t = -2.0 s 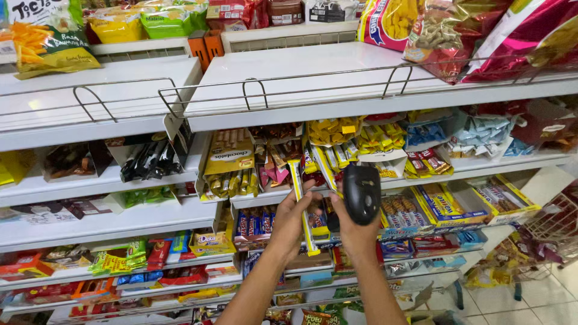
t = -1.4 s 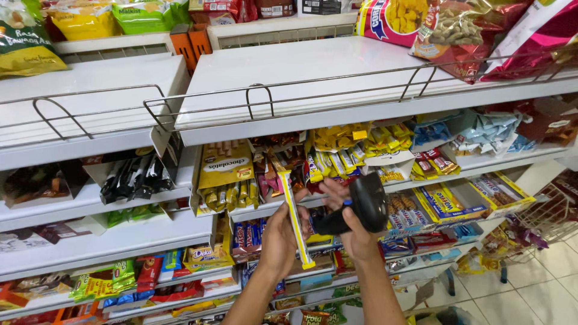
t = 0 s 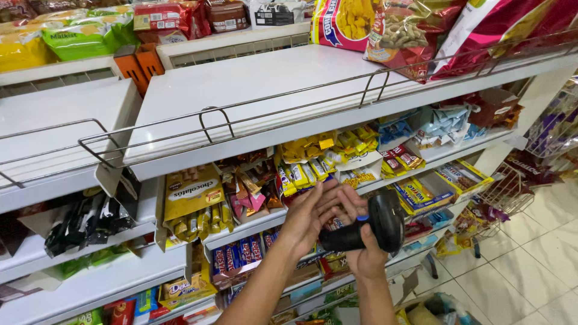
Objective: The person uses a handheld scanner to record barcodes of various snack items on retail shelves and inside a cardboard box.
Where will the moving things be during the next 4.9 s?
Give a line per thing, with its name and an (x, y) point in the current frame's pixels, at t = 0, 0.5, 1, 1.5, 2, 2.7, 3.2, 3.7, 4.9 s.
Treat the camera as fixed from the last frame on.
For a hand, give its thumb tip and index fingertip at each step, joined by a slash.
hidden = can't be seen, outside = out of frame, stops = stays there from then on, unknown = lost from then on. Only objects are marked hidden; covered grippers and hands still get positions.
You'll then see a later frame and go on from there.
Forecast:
black handheld barcode scanner: (380, 221) (403, 262) outside outside outside outside outside outside outside
left hand: (320, 187)/(336, 186) (368, 240)/(376, 237) outside outside outside outside outside outside outside
right hand: (366, 227)/(360, 207) (384, 263)/(386, 248) outside outside outside outside outside outside outside

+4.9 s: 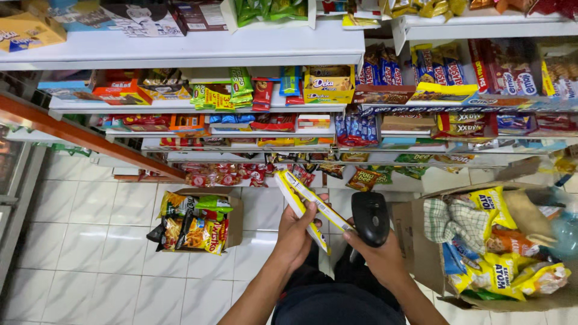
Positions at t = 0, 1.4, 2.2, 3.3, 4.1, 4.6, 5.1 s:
black handheld barcode scanner: (370, 218) (356, 223) (358, 219) (359, 220) (352, 222) (384, 222) (457, 203)
long yellow wafer stick packet: (318, 202) (339, 194) (333, 193) (324, 198) (323, 204) (358, 205) (452, 148)
long yellow wafer stick packet: (301, 211) (332, 203) (328, 203) (310, 211) (309, 217) (339, 214) (401, 164)
left hand: (313, 205)/(315, 197) (332, 191)/(343, 182) (322, 192)/(331, 178) (322, 199)/(329, 195) (321, 206)/(329, 200) (362, 216)/(360, 202) (434, 164)/(428, 147)
right hand: (348, 235)/(353, 221) (341, 240)/(344, 235) (334, 236)/(341, 221) (346, 242)/(345, 229) (341, 246)/(348, 234) (361, 234)/(367, 221) (423, 207)/(437, 191)

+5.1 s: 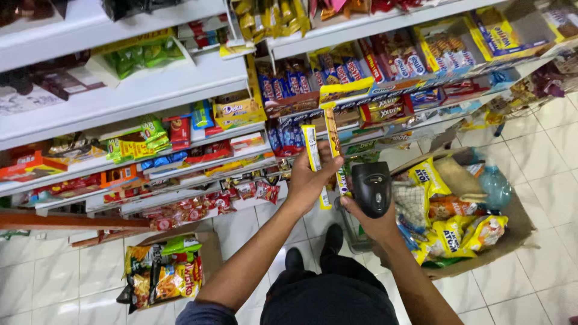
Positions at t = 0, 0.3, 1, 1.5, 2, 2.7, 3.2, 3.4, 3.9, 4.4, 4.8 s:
black handheld barcode scanner: (371, 189) (435, 154) (482, 26) (482, 16) (468, 92) (462, 86) (478, 63) (488, 56) (467, 69) (500, 221) (471, 255)
long yellow wafer stick packet: (335, 149) (404, 83) outside outside outside outside outside outside outside hidden hidden
long yellow wafer stick packet: (316, 166) (355, 111) (371, 53) (362, 67) (408, 49) (407, 27) (402, 1) outside outside hidden hidden
green and white checkered cloth: (409, 200) (409, 200) (409, 200) (409, 200) (409, 200) (409, 200) (409, 200) (409, 200) (409, 200) (421, 209) (399, 211)
left hand: (340, 160)/(334, 145) (391, 99)/(381, 81) (405, 3)/(402, 2) (368, 22)/(385, 16) (433, 12)/(418, 12) (421, 6)/(420, 9) outside/(421, 5) outside/(415, 1) (415, 42)/(419, 41) (439, 204)/(443, 188) (412, 214)/(426, 203)
right hand: (345, 200)/(353, 182) (390, 154)/(402, 138) (436, 30)/(458, 4) (449, 17)/outside (436, 101)/(438, 79) (425, 74)/(434, 66) (450, 66)/(435, 47) (457, 55)/(450, 31) (442, 73)/(441, 54) (480, 216)/(483, 210) (458, 251)/(455, 250)

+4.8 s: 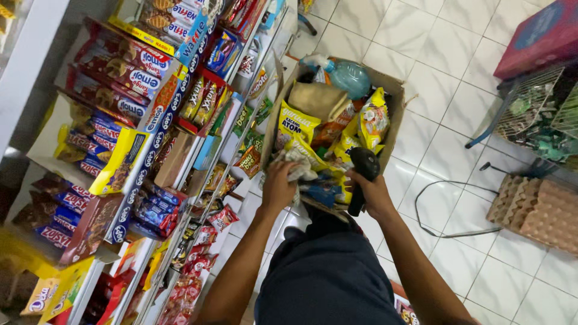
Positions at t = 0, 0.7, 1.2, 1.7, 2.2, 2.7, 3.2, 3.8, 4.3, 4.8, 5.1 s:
black handheld barcode scanner: (364, 166) (337, 151) (393, 134) (401, 131) (310, 185) (301, 221) (349, 214) (353, 170) (364, 103) (382, 126) (360, 143)
green and white checkered cloth: (295, 162) (307, 165) (356, 145) (357, 138) (271, 204) (261, 243) (298, 234) (328, 188) (348, 128) (334, 142) (334, 142)
blue waffle snack packet: hidden hidden (296, 170) (305, 160) (258, 163) (263, 197) (268, 232) (296, 166) (310, 163) (325, 146) (300, 156)
left hand: (295, 179)/(295, 160) (300, 170)/(302, 155) (309, 196)/(308, 179) (301, 175)/(297, 162) (272, 207)/(267, 195) (274, 236)/(271, 225) (267, 239)/(266, 225) (301, 181)/(297, 164) (301, 165)/(311, 151) (315, 149)/(325, 135) (290, 166)/(291, 146)
right hand: (351, 174)/(350, 171) (320, 174)/(326, 160) (369, 147)/(373, 137) (373, 145)/(377, 127) (286, 207)/(298, 199) (278, 238)/(292, 232) (318, 226)/(332, 205) (332, 192)/(336, 172) (356, 124)/(356, 117) (397, 151)/(384, 136) (371, 166)/(364, 154)

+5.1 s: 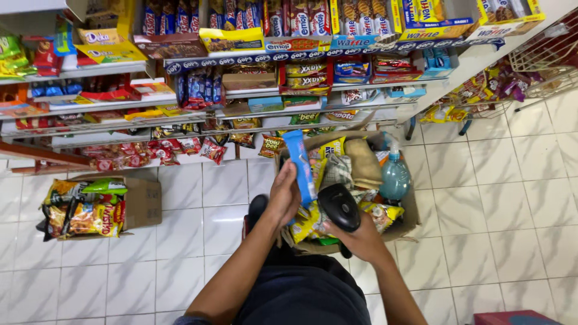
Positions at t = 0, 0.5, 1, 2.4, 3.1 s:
black handheld barcode scanner: (339, 208) (294, 182) (275, 167) (365, 177) (316, 161)
blue waffle snack packet: (300, 167) (261, 140) (240, 133) (342, 139) (290, 139)
left hand: (288, 163)/(303, 157) (263, 144)/(262, 136) (245, 138)/(241, 126) (336, 132)/(336, 104) (288, 142)/(290, 133)
right hand: (326, 227)/(331, 217) (273, 191)/(277, 190) (257, 169)/(265, 163) (338, 175)/(358, 167) (295, 164)/(308, 156)

